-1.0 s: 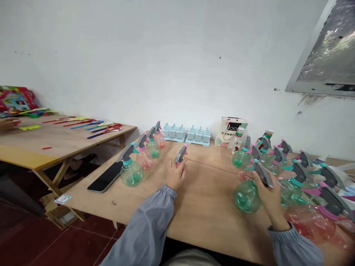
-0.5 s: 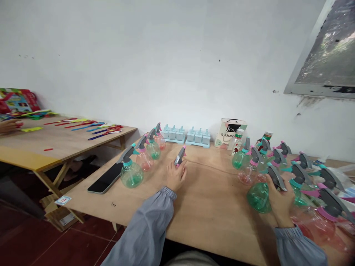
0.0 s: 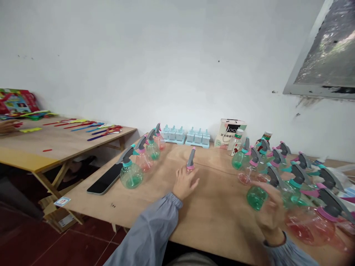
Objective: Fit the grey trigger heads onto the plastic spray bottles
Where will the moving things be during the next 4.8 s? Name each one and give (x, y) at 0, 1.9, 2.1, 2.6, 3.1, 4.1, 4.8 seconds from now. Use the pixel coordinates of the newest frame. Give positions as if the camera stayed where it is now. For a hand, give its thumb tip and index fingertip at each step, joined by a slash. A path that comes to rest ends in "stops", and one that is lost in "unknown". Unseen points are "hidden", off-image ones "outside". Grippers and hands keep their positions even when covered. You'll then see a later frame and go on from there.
pink spray bottle with grey trigger: (190, 171) (205, 181) (205, 183) (205, 192) (203, 191) (213, 186) (222, 182)
green spray bottle with grey trigger: (131, 171) hidden (185, 169) stops
right hand: (252, 200)/(244, 187) (217, 157)/(213, 157) (220, 159)/(213, 161) (216, 164)/(210, 168) (213, 166)/(210, 169) (213, 165)/(212, 165) (214, 180)/(233, 170)

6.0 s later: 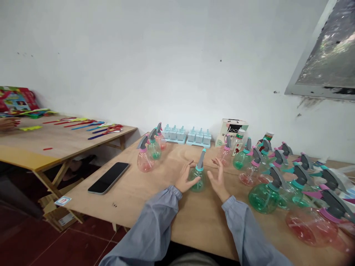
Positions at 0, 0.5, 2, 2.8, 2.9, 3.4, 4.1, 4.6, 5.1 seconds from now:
green spray bottle with grey trigger: (198, 177) (208, 178) (203, 177) (206, 176) (207, 176) (214, 174) (227, 171) stops
pink spray bottle with grey trigger: (145, 158) (146, 157) (179, 167) (180, 167) (179, 167) (180, 168) (181, 168) (181, 168) (196, 178)
left hand: (199, 178)/(197, 166) (156, 156)/(143, 151) (185, 167)/(179, 160) (185, 167)/(179, 159) (185, 167)/(179, 159) (186, 167)/(179, 160) (186, 167)/(180, 160) (187, 167)/(181, 161) (198, 177)/(197, 167)
right hand: (209, 170)/(213, 159) (212, 170)/(218, 159) (211, 152)/(209, 160) (215, 149)/(212, 156) (215, 149)/(213, 156) (213, 152)/(216, 148) (233, 154)/(240, 152) (230, 165)/(241, 159) (196, 170)/(208, 156)

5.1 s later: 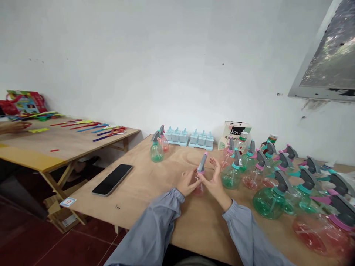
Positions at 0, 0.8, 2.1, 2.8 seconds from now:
pink spray bottle with grey trigger: (199, 181) (204, 185) stops
green spray bottle with grey trigger: (156, 150) (158, 150) (182, 172) (182, 172)
left hand: (201, 180)/(199, 170) (163, 150)/(156, 145) (186, 168)/(181, 162) (186, 168)/(182, 162)
right hand: (199, 173)/(212, 158) (201, 174)/(204, 162) (212, 167)/(209, 169) (211, 168)/(208, 171)

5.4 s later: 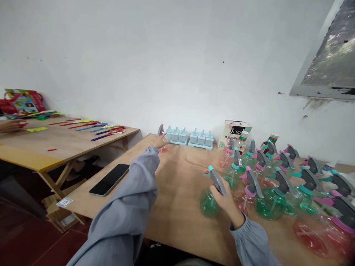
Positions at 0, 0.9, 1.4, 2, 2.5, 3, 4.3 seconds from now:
green spray bottle with grey trigger: (211, 198) (207, 199) (200, 196) (201, 195) (203, 197) (201, 191) (205, 177)
pink spray bottle with grey trigger: hidden (162, 145) (165, 154) (169, 167) (174, 169) stops
right hand: (208, 184)/(203, 172) (210, 178)/(207, 167) (205, 175)/(205, 165) (207, 173)/(205, 170) (208, 167)/(206, 171) (212, 165)/(209, 170) (198, 177)/(211, 169)

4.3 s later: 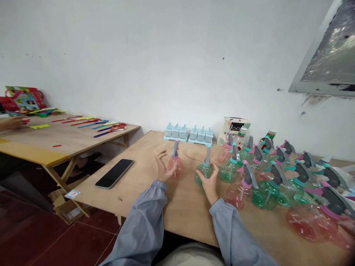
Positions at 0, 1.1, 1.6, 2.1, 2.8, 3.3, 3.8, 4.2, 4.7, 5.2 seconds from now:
green spray bottle with grey trigger: (205, 171) (207, 154) (207, 154) (207, 154) (207, 154) (204, 156) (197, 168) (191, 176) (193, 183) (195, 180)
pink spray bottle with grey trigger: (175, 165) (187, 174) (188, 177) (189, 174) (161, 161) (159, 146) (162, 140) stops
left hand: (177, 162)/(169, 154) (187, 155)/(187, 156) (190, 159)/(189, 160) (189, 154)/(188, 158) (167, 150)/(163, 145) (163, 148)/(158, 144) (173, 146)/(172, 143) (200, 164)/(199, 155) (196, 161)/(194, 164) (193, 157)/(194, 160)
right hand: (197, 171)/(210, 164) (200, 161)/(214, 158) (200, 162)/(214, 158) (200, 162)/(214, 158) (201, 161)/(214, 157) (198, 163)/(212, 157) (191, 178)/(203, 168) (203, 207)/(210, 186) (243, 200)/(256, 195) (234, 202)/(249, 190)

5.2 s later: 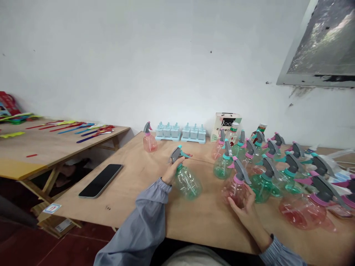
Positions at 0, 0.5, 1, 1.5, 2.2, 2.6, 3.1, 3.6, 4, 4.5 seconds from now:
pink spray bottle with grey trigger: (235, 189) (235, 190) (231, 192) (226, 191) (201, 179) (191, 180) (191, 189) (193, 183) (190, 185) (141, 173)
green spray bottle with grey trigger: (187, 180) (182, 175) (148, 163) (145, 158) (141, 149) stops
left hand: (184, 156)/(186, 159) (180, 154)/(181, 157) (148, 147)/(147, 149) unknown
right hand: (229, 198)/(243, 185) (229, 198)/(243, 184) (227, 201)/(240, 185) (221, 202)/(233, 186) (193, 194)/(203, 172) (234, 170)/(236, 163) (225, 166)/(235, 159) (223, 167)/(234, 159) (221, 167)/(233, 160) (216, 170)/(228, 161)

